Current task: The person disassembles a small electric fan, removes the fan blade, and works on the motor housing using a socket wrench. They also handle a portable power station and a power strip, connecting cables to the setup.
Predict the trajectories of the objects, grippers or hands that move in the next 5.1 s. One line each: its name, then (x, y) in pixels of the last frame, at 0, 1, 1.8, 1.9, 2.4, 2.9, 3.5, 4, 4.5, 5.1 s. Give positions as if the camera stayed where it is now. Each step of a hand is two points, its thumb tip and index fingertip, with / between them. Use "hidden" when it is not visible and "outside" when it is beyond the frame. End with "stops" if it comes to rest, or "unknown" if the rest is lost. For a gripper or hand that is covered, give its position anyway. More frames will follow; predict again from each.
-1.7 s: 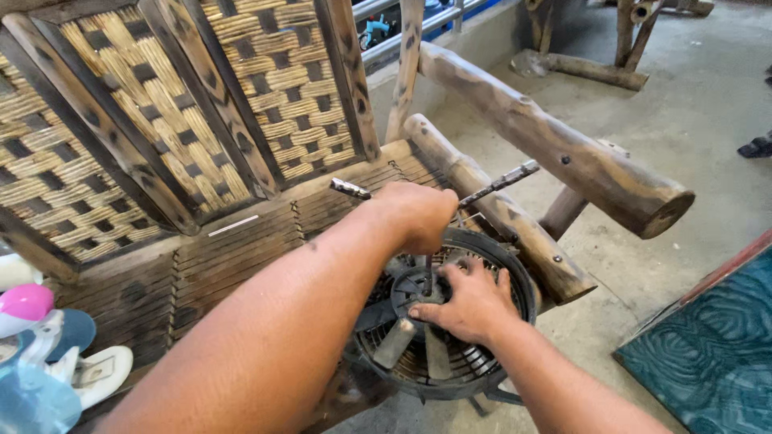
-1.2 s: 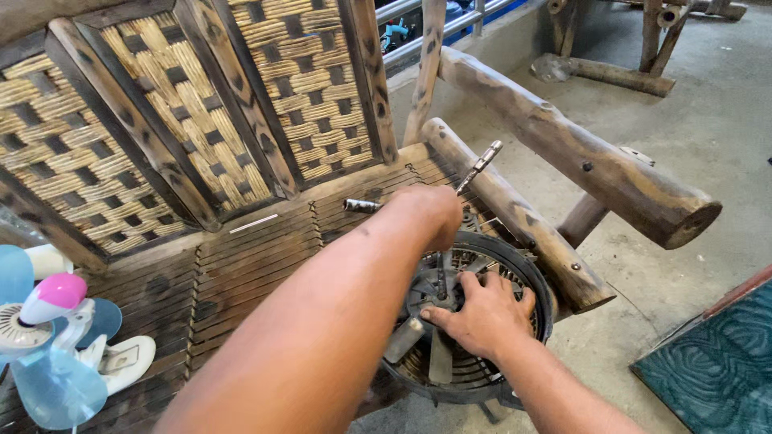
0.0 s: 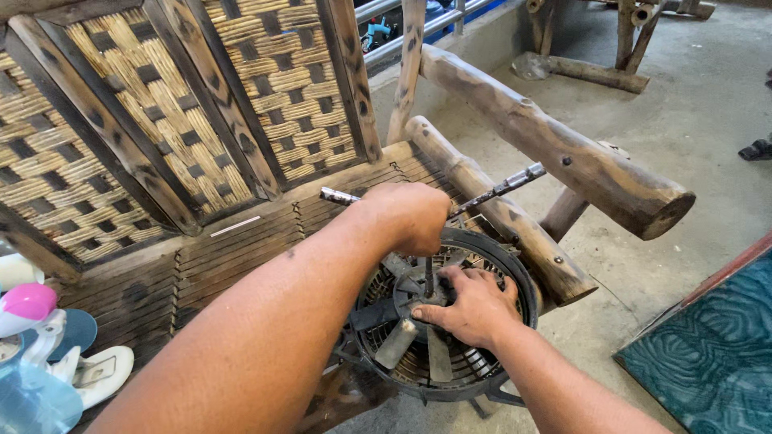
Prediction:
Y-shaped metal socket wrench: (428, 217) (424, 219) (426, 222) (426, 221) (421, 213) (394, 227) (352, 301) (356, 314) stops
left hand: (424, 247)/(428, 238) (427, 244)/(438, 238) (422, 243)/(439, 236) (424, 244)/(443, 239) (419, 239)/(433, 231) (404, 247)/(402, 236) (370, 297)/(368, 281) (377, 312)/(361, 293) (389, 318)/(376, 301) (389, 320)/(376, 309)
right hand: (413, 316)/(443, 271) (420, 317)/(443, 274) (423, 314)/(444, 271) (423, 314)/(444, 270) (423, 316)/(446, 272) (420, 312)/(451, 273) (432, 302)/(443, 274) (444, 292)/(449, 285) (448, 288)/(453, 287) (453, 289)/(449, 290)

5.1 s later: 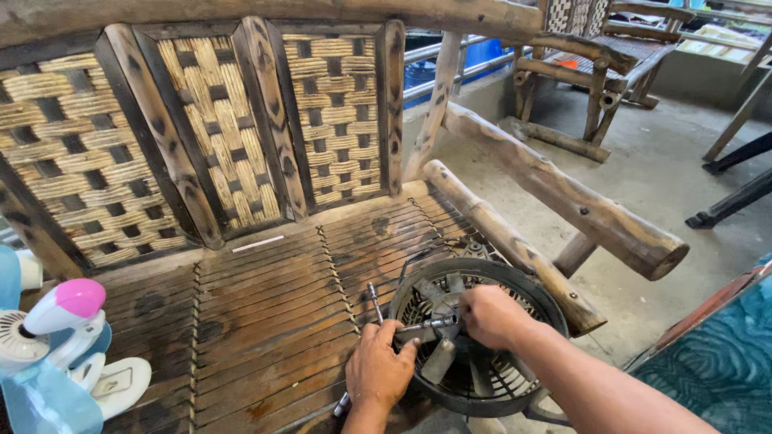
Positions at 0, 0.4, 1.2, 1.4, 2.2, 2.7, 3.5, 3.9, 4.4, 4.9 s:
Y-shaped metal socket wrench: (386, 334) (386, 335) (384, 330) (384, 328) (383, 330) (422, 263) (471, 248) (478, 244) (473, 249) (479, 249)
left hand: (416, 344)/(402, 332) (415, 341)/(402, 329) (413, 336)/(400, 324) (413, 336)/(400, 325) (413, 339)/(401, 328) (429, 273)/(427, 269) (469, 269)/(476, 263) (479, 273)/(483, 249) (480, 260)/(474, 230) (466, 243)/(474, 226)
right hand: (473, 319)/(468, 320) (467, 317)/(468, 314) (464, 319)/(469, 310) (465, 314)/(464, 310) (465, 317)/(465, 311) (463, 328)/(468, 307) (457, 326)/(460, 308) (455, 326)/(461, 314) (459, 312)/(462, 302) (453, 312)/(462, 309)

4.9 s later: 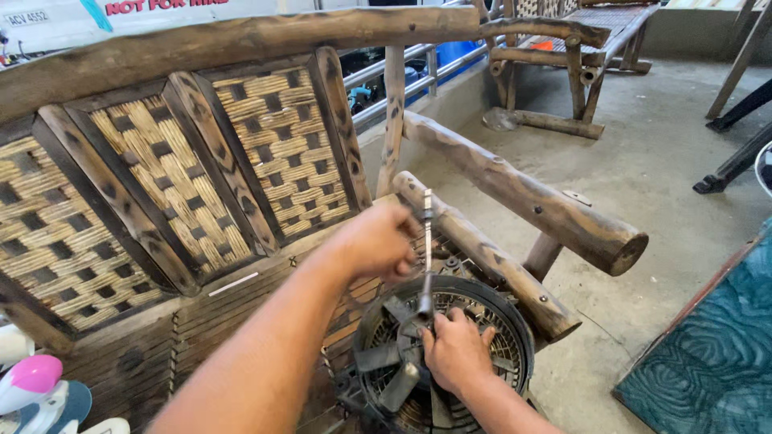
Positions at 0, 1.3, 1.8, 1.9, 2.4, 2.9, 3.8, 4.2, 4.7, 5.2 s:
Y-shaped metal socket wrench: (428, 268) (428, 274) (437, 276) (434, 260) (421, 269) (444, 280) (412, 277) (439, 278) (365, 266) (297, 352)
left hand: (411, 265)/(422, 244) (405, 300)/(439, 279) (443, 277)/(437, 272) (438, 277)/(435, 272) (426, 263)/(424, 274) (449, 276)/(455, 285) (420, 293)/(431, 265) (448, 297)/(456, 273) (374, 279)/(375, 263) (297, 343)/(296, 344)
right hand: (422, 332)/(434, 327) (421, 336)/(431, 326) (420, 339)/(429, 320) (419, 339)/(427, 321) (417, 336)/(426, 326) (419, 336)/(431, 322) (422, 342)/(427, 330) (417, 336)/(430, 308) (424, 352)/(436, 323) outside/(413, 367)

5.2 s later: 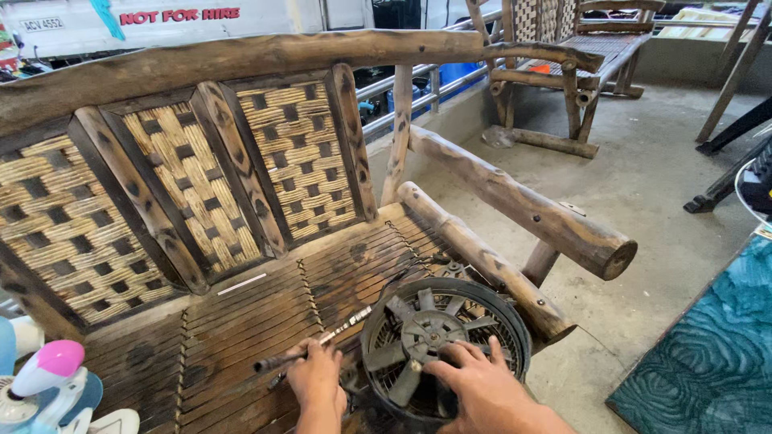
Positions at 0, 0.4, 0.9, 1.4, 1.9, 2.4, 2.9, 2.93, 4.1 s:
Y-shaped metal socket wrench: (316, 346) (346, 357) (348, 375) hidden hidden hidden hidden hidden hidden
black round electric fan with shroud: (443, 345) (436, 314) (499, 367) (499, 367) hidden hidden hidden hidden hidden
black and yellow portable power station: (760, 181) (760, 181) (760, 181) (760, 181) outside outside outside outside outside
left hand: (315, 339)/(313, 340) (363, 381)/(340, 337) (515, 279)/(485, 230) outside outside outside outside outside outside
right hand: outside/(427, 362) (432, 389)/(429, 330) (586, 326)/(626, 258) outside outside outside outside outside outside

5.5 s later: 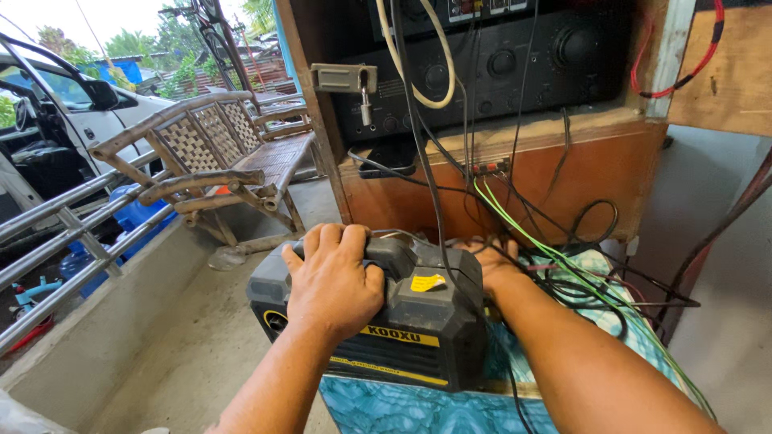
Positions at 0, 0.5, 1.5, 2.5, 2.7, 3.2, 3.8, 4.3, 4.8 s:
white power strip with white charger: hidden (442, 239) (401, 248) (435, 274) (439, 283) (437, 297) (452, 306) (451, 308) (434, 295)
black power cord with plug: hidden (478, 235) (460, 237) (477, 259) (480, 244) (531, 225) (516, 225) (495, 230) (488, 241)
left hand: (372, 267)/(363, 240) (372, 267)/(362, 240) (373, 272)/(362, 237) (422, 244)/(404, 197) (426, 265)/(408, 207) (410, 288)/(381, 238) (420, 279)/(372, 218) (438, 291)/(371, 222) (416, 293)/(387, 249)
right hand: (449, 271)/(453, 249) (465, 253)/(470, 234) (436, 264)/(442, 248) (473, 274)/(458, 254) (456, 254)/(466, 241) (506, 240)/(482, 223) (484, 242)/(453, 244) (471, 252)/(436, 258) (465, 257)/(469, 237)

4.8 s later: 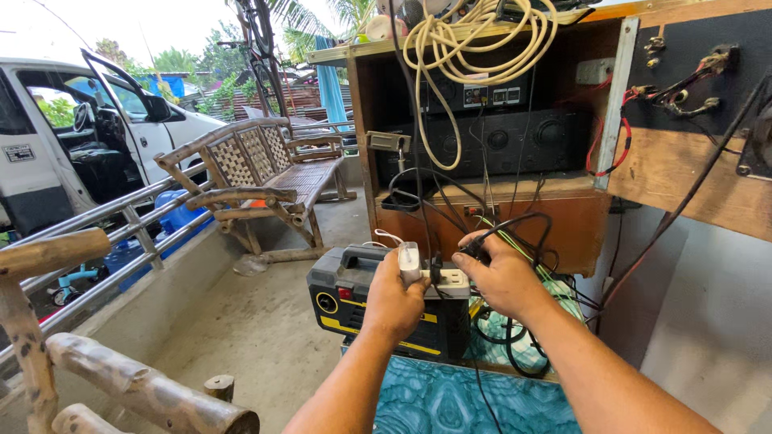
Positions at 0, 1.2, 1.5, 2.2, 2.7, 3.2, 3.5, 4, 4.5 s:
black power cord with plug: (472, 251) (471, 246) (466, 258) (461, 257) (455, 260) (458, 256) (453, 258) (452, 260) (442, 266)
left hand: (424, 280)/(408, 251) (422, 285)/(411, 256) (424, 286)/(411, 254) (426, 287)/(410, 254) (425, 287)/(411, 256) (423, 289)/(415, 262) (421, 291)/(413, 260) (416, 301)/(399, 269) (388, 321)/(355, 271)
right hand: (456, 259)/(461, 248) (462, 256)/(458, 243) (477, 248)/(468, 248) (455, 259)/(459, 257) (443, 263)/(452, 260) (445, 262)/(454, 257) (442, 264)/(455, 251) (446, 260)/(456, 246) (433, 280)/(455, 238)

